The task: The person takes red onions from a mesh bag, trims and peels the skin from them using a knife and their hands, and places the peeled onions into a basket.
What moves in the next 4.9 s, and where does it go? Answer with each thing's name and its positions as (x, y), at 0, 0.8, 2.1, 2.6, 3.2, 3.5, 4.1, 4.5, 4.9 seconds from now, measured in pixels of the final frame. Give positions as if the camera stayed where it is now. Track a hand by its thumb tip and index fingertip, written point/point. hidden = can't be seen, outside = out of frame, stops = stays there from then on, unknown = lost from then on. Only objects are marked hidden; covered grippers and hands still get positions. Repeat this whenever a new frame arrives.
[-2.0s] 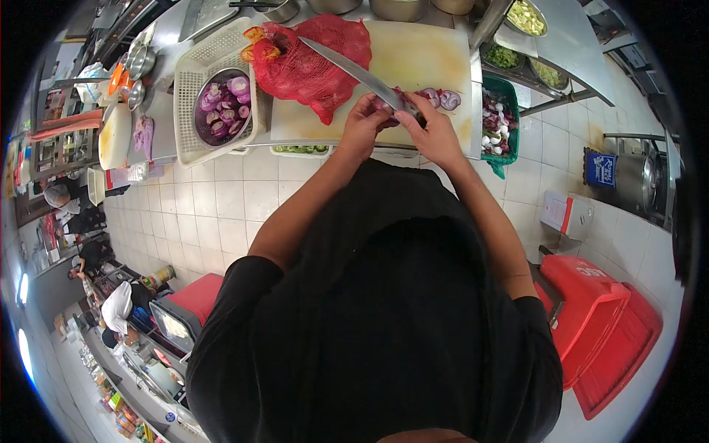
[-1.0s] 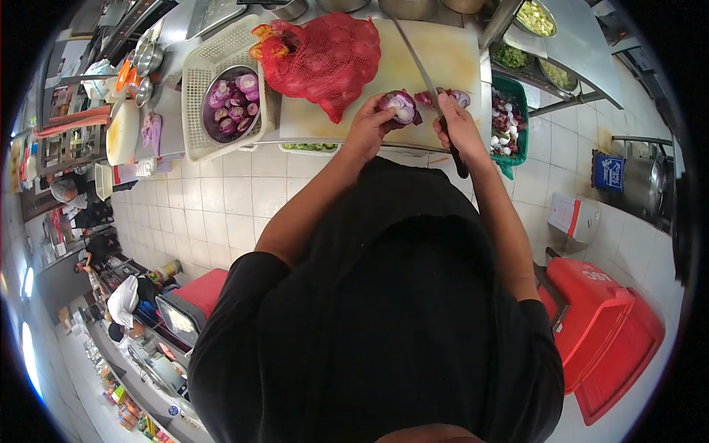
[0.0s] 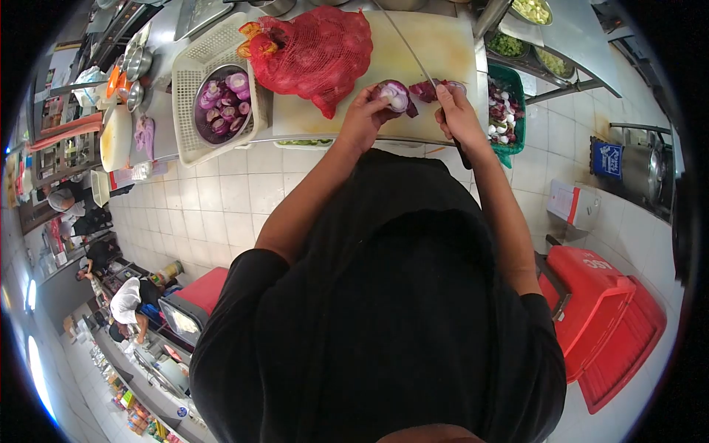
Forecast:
large black-handled kitchen knife: (430, 83) (376, 61) (426, 77) (408, 79) (371, 63) (385, 59) (437, 83) (430, 77) (371, 62)
red onion: (390, 97) (391, 87) (387, 88) (392, 90) stops
left hand: (386, 98)/(386, 84) (384, 86)/(386, 69) (370, 80)/(392, 78) (388, 87)/(383, 69) stops
right hand: (440, 85)/(434, 96) (407, 95)/(407, 84) (438, 92)/(429, 85) (423, 94)/(422, 85) (401, 101)/(415, 81) (412, 93)/(411, 80) (444, 83)/(431, 90) (440, 87)/(429, 85) (409, 101)/(412, 82)

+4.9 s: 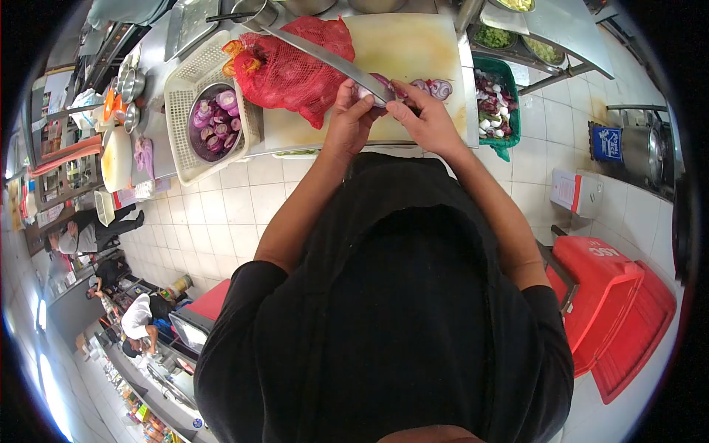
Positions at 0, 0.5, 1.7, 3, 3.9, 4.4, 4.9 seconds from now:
large black-handled kitchen knife: (349, 71) (409, 83) (407, 76) (424, 72) (361, 71) (354, 76) (420, 81)
red onion: (374, 93) (373, 92) (372, 96) (405, 101) (388, 92) (381, 94) (380, 103)
left hand: (370, 95)/(363, 76) (367, 92)/(365, 73) (375, 102)/(363, 82) (381, 96)/(377, 81) (383, 91)/(385, 80) (383, 93)/(385, 82) (376, 100)/(378, 88)
right hand: (389, 106)/(393, 86) (420, 90)/(410, 92) (420, 94)/(416, 84) (409, 105)/(421, 75) (398, 108)/(415, 72) (389, 111)/(402, 77) (425, 85)/(421, 100)

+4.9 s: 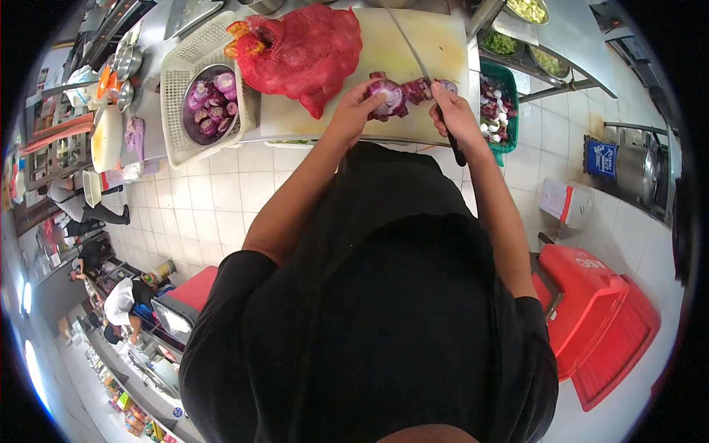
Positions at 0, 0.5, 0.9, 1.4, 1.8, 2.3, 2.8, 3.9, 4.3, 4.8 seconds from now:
large black-handled kitchen knife: (428, 80) (356, 91) (392, 74) (363, 82) (425, 83) (416, 81) (379, 71) (359, 77) (362, 73) (432, 79)
right hand: (433, 84)/(427, 99) (390, 115)/(402, 87) (407, 103)/(416, 82) (395, 111)/(402, 91) (430, 88)/(424, 89) (423, 96)/(423, 91) (407, 108)/(415, 87) (390, 115)/(409, 83) (393, 114)/(408, 81) (438, 86)/(424, 93)

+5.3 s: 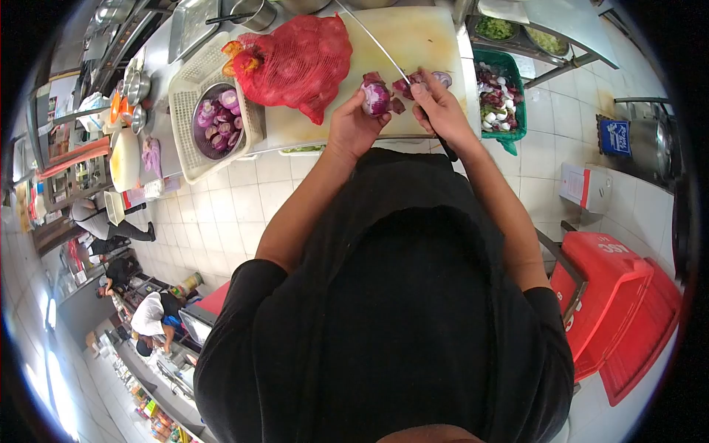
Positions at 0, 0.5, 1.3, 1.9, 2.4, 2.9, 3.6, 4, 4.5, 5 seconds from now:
large black-handled kitchen knife: (403, 75) (333, 82) (407, 69) (358, 73) (348, 80) (400, 74) (395, 78) (402, 72) (352, 80) (396, 75)
left hand: (358, 89)/(377, 82) (359, 87)/(375, 81) (362, 83)/(382, 82) (364, 88)/(384, 89) (365, 89)/(383, 89) (364, 88)/(384, 88) (364, 90)/(389, 91) (364, 91)/(383, 90) (377, 97)/(378, 82) (377, 99)/(375, 81)
right hand: (412, 86)/(412, 77) (378, 120)/(390, 82) (416, 80)/(409, 73) (397, 105)/(388, 82) (396, 112)/(391, 84) (416, 90)/(409, 78) (406, 92)/(397, 83) (415, 87)/(413, 75) (394, 114)/(402, 82) (408, 99)/(411, 81)

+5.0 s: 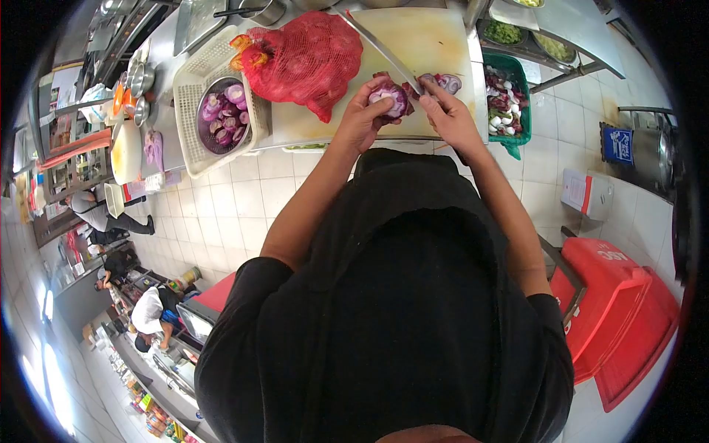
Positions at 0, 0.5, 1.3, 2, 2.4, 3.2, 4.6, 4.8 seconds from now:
large black-handled kitchen knife: (408, 76) (419, 81) (398, 79) (429, 80) (429, 82) (440, 91) (349, 99) (359, 93)
red onion: (388, 101) (387, 101) (386, 98) (388, 100) (394, 101) (391, 105) (382, 109) (377, 117)
left hand: (388, 99)/(387, 81) (392, 101)/(386, 83) (395, 103)/(387, 83) (395, 104)/(384, 83) (401, 109)/(393, 83) (395, 110)/(387, 87) (376, 102)/(387, 84) (380, 108)/(389, 89)
right hand: (419, 101)/(422, 83) (422, 102)/(426, 87) (418, 109)/(425, 85) (437, 89)/(436, 85) (447, 81)/(434, 117) (447, 87)/(442, 104) (397, 130)/(396, 86) (403, 122)/(399, 91)

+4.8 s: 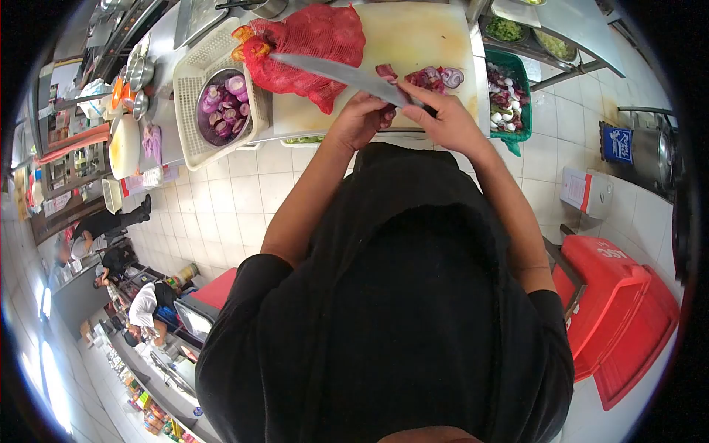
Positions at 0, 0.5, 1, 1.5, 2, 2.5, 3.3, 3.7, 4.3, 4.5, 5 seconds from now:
large black-handled kitchen knife: (363, 82) (377, 73) (366, 84) (425, 71) (418, 70) (405, 136) (439, 125) (506, 125) (490, 100) (453, 98) (441, 87)
red onion: (380, 106) (388, 95) (384, 92) (385, 94) (372, 90) (328, 98) (321, 106) (334, 99) (332, 100) (319, 100) (206, 115)
left hand: (384, 97)/(393, 80) (395, 100)/(395, 79) (393, 102)/(388, 77) (393, 105)/(384, 75) (378, 103)/(360, 69) (333, 108)/(320, 82) (325, 116)/(314, 92) (338, 107)/(327, 84) (338, 107)/(325, 86) (325, 110)/(308, 87) (212, 117)/(192, 111)
right hand: (407, 111)/(403, 81) (416, 103)/(422, 81) (407, 114)/(408, 85) (431, 80)/(435, 66) (436, 73)/(417, 79) (417, 146)/(418, 157) (452, 133)/(449, 147) (513, 131)/(508, 139) (497, 93)/(487, 108) (469, 111)/(462, 125) (453, 103)/(450, 117)

